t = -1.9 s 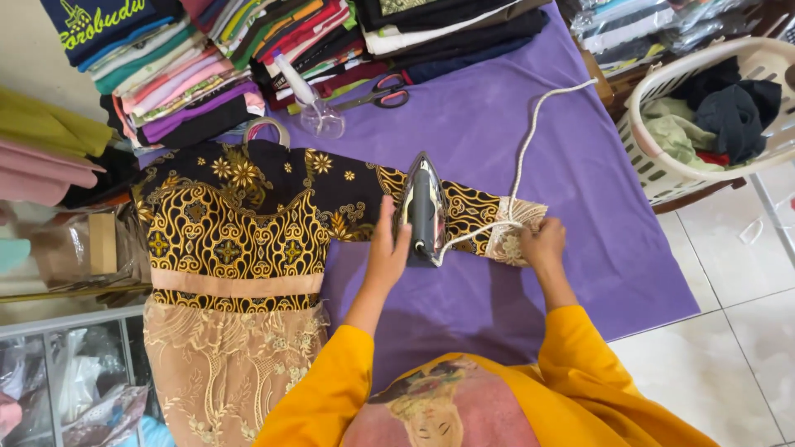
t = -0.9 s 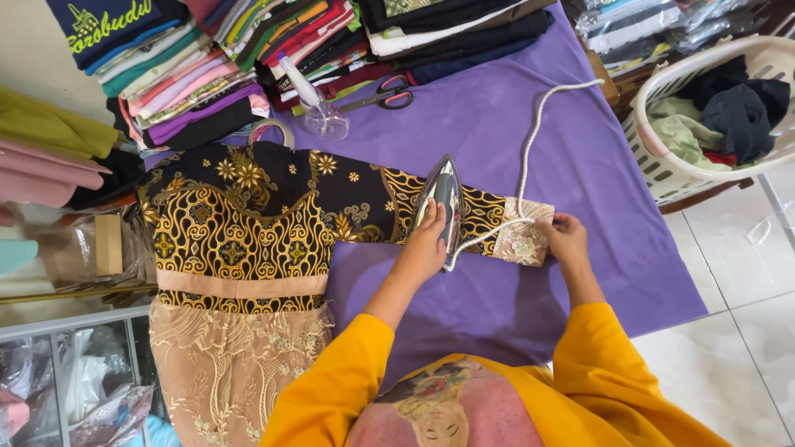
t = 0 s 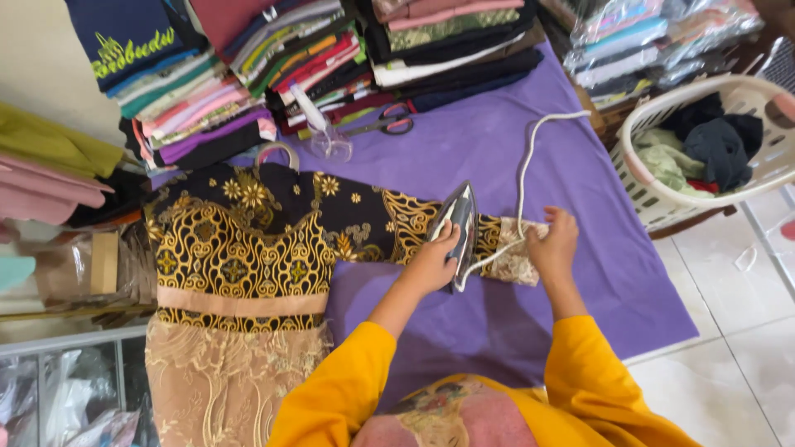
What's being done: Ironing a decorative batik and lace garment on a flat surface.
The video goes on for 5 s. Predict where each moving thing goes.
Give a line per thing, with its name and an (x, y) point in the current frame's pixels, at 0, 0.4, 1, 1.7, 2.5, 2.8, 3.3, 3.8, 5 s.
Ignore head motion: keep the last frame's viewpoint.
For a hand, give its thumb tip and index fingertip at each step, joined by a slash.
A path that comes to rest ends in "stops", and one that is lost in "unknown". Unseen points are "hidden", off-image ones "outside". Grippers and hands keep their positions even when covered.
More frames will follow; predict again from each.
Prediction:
black and chrome clothes iron: (455, 233) (454, 247) (444, 258) (456, 251) (481, 239) (482, 247) (479, 269) (473, 263) (467, 272)
black-gold batik and beige lace dress: (242, 302) (253, 293) (253, 293) (258, 305) (262, 298) (263, 299) (268, 297) (262, 304) (255, 306)
left hand: (444, 256)/(454, 224) (408, 280)/(404, 245) (430, 253)/(427, 231) (453, 266)/(453, 229) (470, 248)/(492, 214) (470, 254)/(492, 225) (471, 284)/(486, 251) (467, 269)/(472, 247) (459, 285)/(464, 257)
right hand: (535, 230)/(549, 212) (443, 213)/(468, 187) (450, 226)/(459, 217) (542, 239)/(552, 238) (548, 240)/(556, 241) (551, 240)/(558, 240) (552, 239)/(559, 240) (551, 245)/(553, 246) (498, 235)/(505, 231)

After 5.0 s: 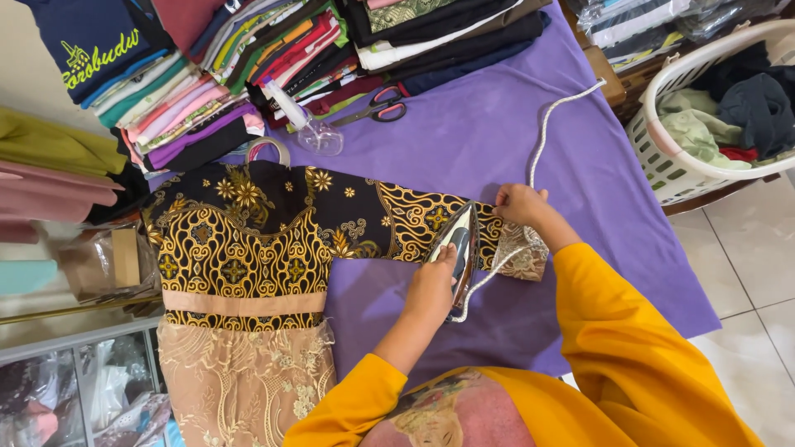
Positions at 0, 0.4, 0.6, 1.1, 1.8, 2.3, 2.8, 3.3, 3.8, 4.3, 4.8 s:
black and chrome clothes iron: (456, 258) (456, 256) (453, 256) (453, 256) (452, 255) (450, 252) (451, 253) (452, 251) (454, 249) (462, 243) (468, 240)
black-gold batik and beige lace dress: (245, 303) (246, 302) (241, 301) (246, 301) (244, 285) (246, 285) (250, 287) (250, 286) (251, 286) (244, 285) (244, 295)
left hand: (446, 274)/(451, 243) (444, 278)/(451, 242) (444, 275)/(448, 241) (443, 273)/(450, 240) (439, 272)/(449, 238) (438, 274)/(444, 236) (441, 272)/(445, 237) (442, 271)/(447, 236) (452, 271)/(448, 235) (462, 260)/(464, 226) (466, 252)/(456, 216)
right hand: (493, 213)/(500, 207) (491, 209)/(502, 208) (492, 211)/(498, 204) (487, 205)/(494, 201) (481, 205)/(490, 207) (481, 205)/(488, 204) (485, 203)/(487, 202) (488, 204)/(491, 201) (494, 204)/(507, 208) (507, 211)/(517, 210) (471, 214)/(492, 209)

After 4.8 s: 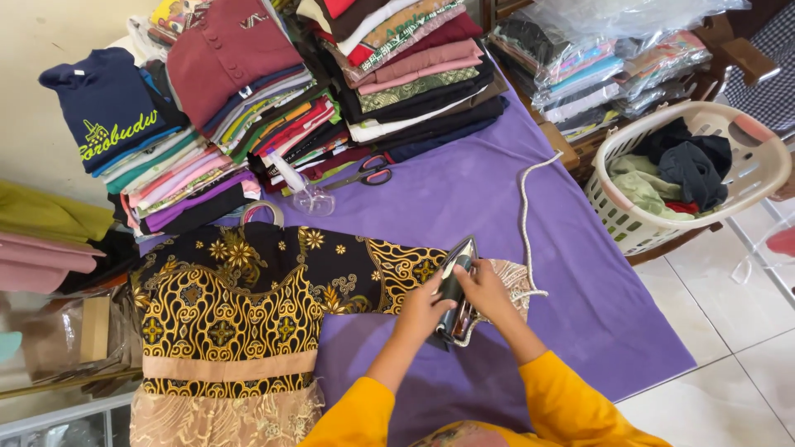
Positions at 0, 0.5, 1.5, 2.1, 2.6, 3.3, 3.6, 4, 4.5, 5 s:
black and chrome clothes iron: (456, 293) (442, 318) (450, 292) (451, 300) (451, 280) (451, 250) (480, 147) (486, 170) (489, 179) (489, 179)
left hand: (455, 303)/(443, 270) (398, 341)/(386, 311) (392, 343)/(393, 320) (393, 339)/(392, 315) (388, 345)/(388, 321) (380, 345)/(382, 323) (376, 348)/(378, 326) (379, 347)/(381, 324) (376, 353)/(379, 331) (376, 358)/(380, 333)
right hand: (456, 269)/(475, 264) (441, 292)/(457, 279) (460, 262)/(477, 256) (452, 275)/(470, 261) (455, 251)/(474, 241) (447, 223)/(461, 214) (462, 169)/(489, 134) (464, 199)/(493, 168) (467, 238)/(491, 207) (452, 313)/(460, 285)

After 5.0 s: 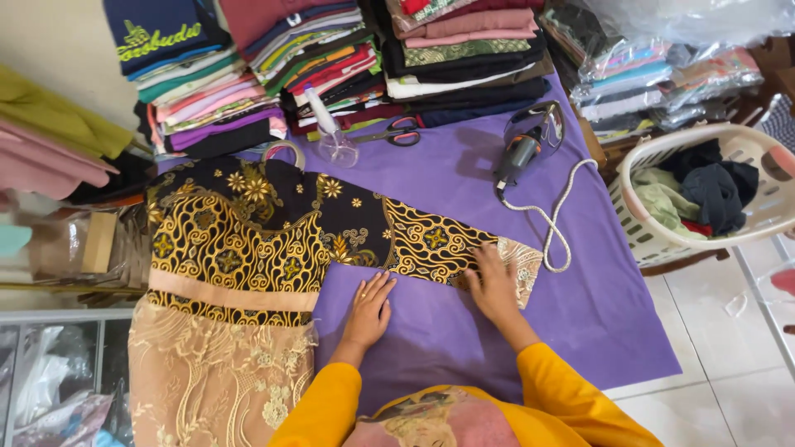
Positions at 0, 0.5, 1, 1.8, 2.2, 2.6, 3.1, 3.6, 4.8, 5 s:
black-gold batik and beige lace dress: (234, 293) (232, 299) (243, 327) (273, 358) (258, 384) (242, 425) outside outside outside outside
left hand: (387, 302)/(394, 280) (305, 347)/(276, 324) (346, 338)/(340, 318) outside outside/(226, 446) outside outside outside outside outside
right hand: (467, 273)/(479, 247) (474, 259)/(483, 254) (361, 364)/(348, 347) (264, 294)/(249, 292) outside (330, 412)/(319, 361) (336, 416)/(329, 410) (417, 402)/(412, 397) (16, 276)/(4, 262) outside

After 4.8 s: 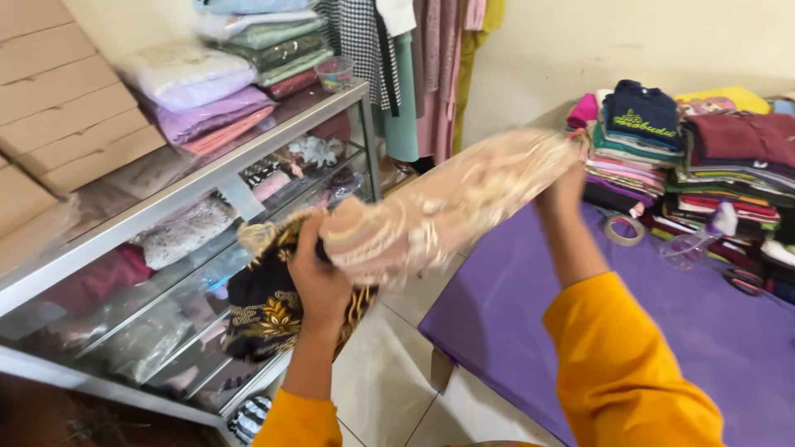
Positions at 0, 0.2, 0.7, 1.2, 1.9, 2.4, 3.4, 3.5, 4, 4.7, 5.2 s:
black-gold batik and beige lace dress: (385, 236) (441, 191) (567, 315) (608, 246) (582, 328) (577, 324) stops
clear spray bottle: (696, 241) (696, 241) (696, 241) (696, 241) (696, 241) (696, 241) (696, 241) (696, 241) (722, 245) (710, 201) (665, 217)
left hand: (349, 241)/(333, 218) (362, 184)/(344, 163) (447, 251)/(449, 232) (510, 142)/(517, 127) (437, 302)/(443, 281) (360, 220)/(343, 190) (517, 352)/(509, 322) (514, 353)/(509, 325) (502, 352)/(501, 324) (484, 369)/(484, 339) (485, 358)/(482, 347)
right hand: (565, 141)/(566, 133) (738, 97)/(733, 86) outside outside outside outside (702, 391)/(711, 388) (720, 352)/(730, 343) (710, 300)/(717, 289) (689, 205)/(708, 193) (632, 243)/(675, 229)

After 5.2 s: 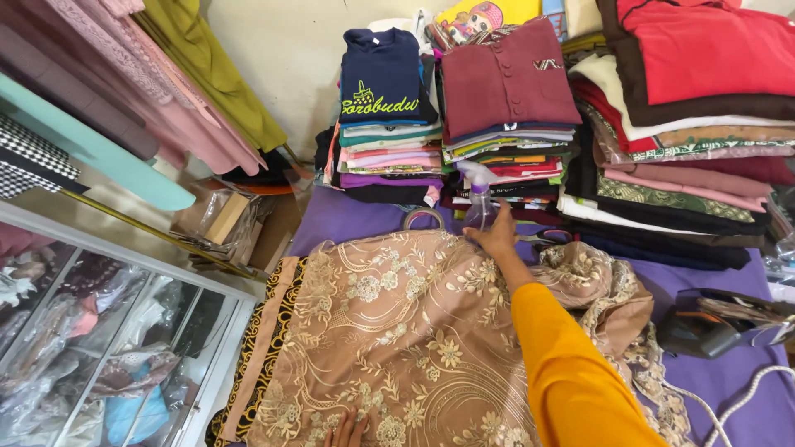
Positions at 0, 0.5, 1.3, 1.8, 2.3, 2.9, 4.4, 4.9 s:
black-gold batik and beige lace dress: (410, 348) (410, 348) (410, 348) (410, 348) (410, 348) (410, 348) (447, 350) (453, 360)
clear spray bottle: (479, 201) (518, 212) (498, 267) (498, 267) (509, 266) (522, 230) (535, 230) (535, 230)
right hand: (465, 234)/(502, 198) (498, 233)/(532, 213) outside outside (494, 322)/(510, 297) (532, 243)/(552, 223) outside outside

